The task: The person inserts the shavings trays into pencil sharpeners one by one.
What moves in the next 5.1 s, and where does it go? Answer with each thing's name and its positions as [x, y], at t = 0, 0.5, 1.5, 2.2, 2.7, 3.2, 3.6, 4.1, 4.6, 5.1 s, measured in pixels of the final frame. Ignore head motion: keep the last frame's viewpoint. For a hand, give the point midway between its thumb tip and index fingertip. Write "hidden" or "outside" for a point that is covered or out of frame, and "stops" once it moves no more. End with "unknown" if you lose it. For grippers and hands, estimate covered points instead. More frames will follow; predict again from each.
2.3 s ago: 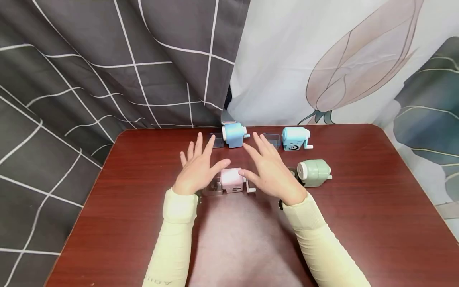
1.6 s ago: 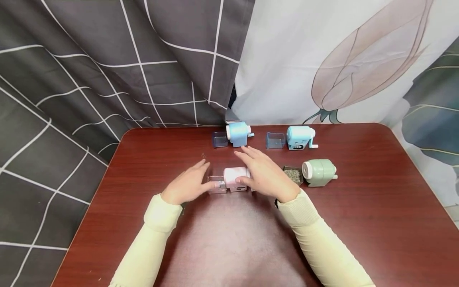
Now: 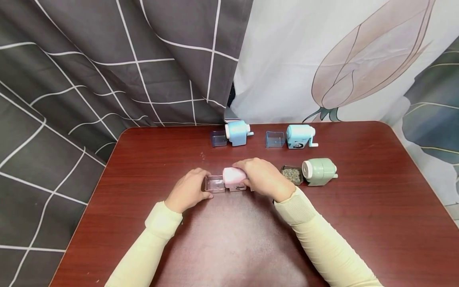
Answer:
clear pink shavings tray: [215, 184] [215, 184] [218, 184] [222, 184] [224, 184] [225, 185] [226, 185] [229, 187] [231, 188] hidden
left hand: [214, 187] [214, 187] [219, 187] [223, 185] [226, 184] [228, 184] [229, 186] [232, 186] [234, 184] [236, 183]

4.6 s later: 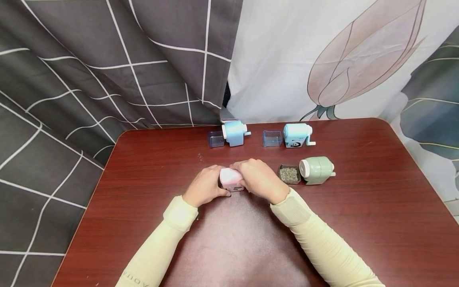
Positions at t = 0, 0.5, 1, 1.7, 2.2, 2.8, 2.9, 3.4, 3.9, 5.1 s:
left hand: [232, 184] [234, 184] [231, 176] [249, 162] [265, 163] [288, 162] [290, 164] [290, 172] [287, 170] [290, 175]
right hand: [237, 177] [237, 176] [238, 170] [258, 160] [276, 154] [303, 150] [305, 151] [314, 155] [316, 158] [315, 164]

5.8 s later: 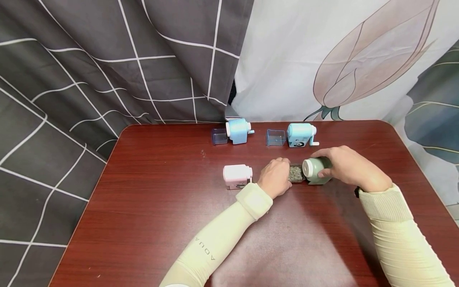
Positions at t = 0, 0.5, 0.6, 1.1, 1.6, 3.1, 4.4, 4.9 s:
dark green tray with shavings: [296, 173] [298, 173] [298, 173] [300, 174] [302, 175] [306, 178] hidden hidden
left hand: [293, 176] [296, 176] [297, 176] [299, 176] [301, 176] [308, 176] [311, 173] [312, 172]

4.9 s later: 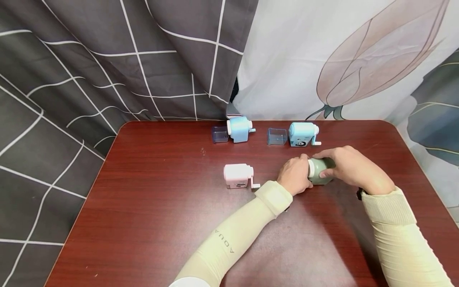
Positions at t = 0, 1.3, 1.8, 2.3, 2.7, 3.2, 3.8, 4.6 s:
left hand: [314, 173] [316, 174] [319, 170] [306, 158] [268, 138] [234, 129] [221, 130] [216, 134]
right hand: [321, 168] [321, 168] [323, 167] [318, 162] [315, 157] [304, 146] [286, 133] [263, 126]

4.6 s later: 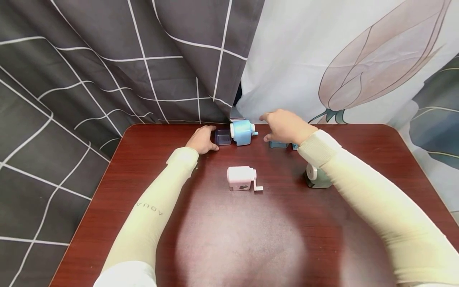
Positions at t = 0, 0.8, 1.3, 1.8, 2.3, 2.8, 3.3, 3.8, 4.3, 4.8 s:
dark blue translucent shavings tray: [222, 137] [223, 137] [224, 137] [225, 137] [227, 137] [228, 138] [230, 138] stops
left hand: [219, 137] [223, 137] [224, 139] [225, 139] [226, 138] [228, 138] [230, 138] stops
right hand: [266, 129] [251, 127] stops

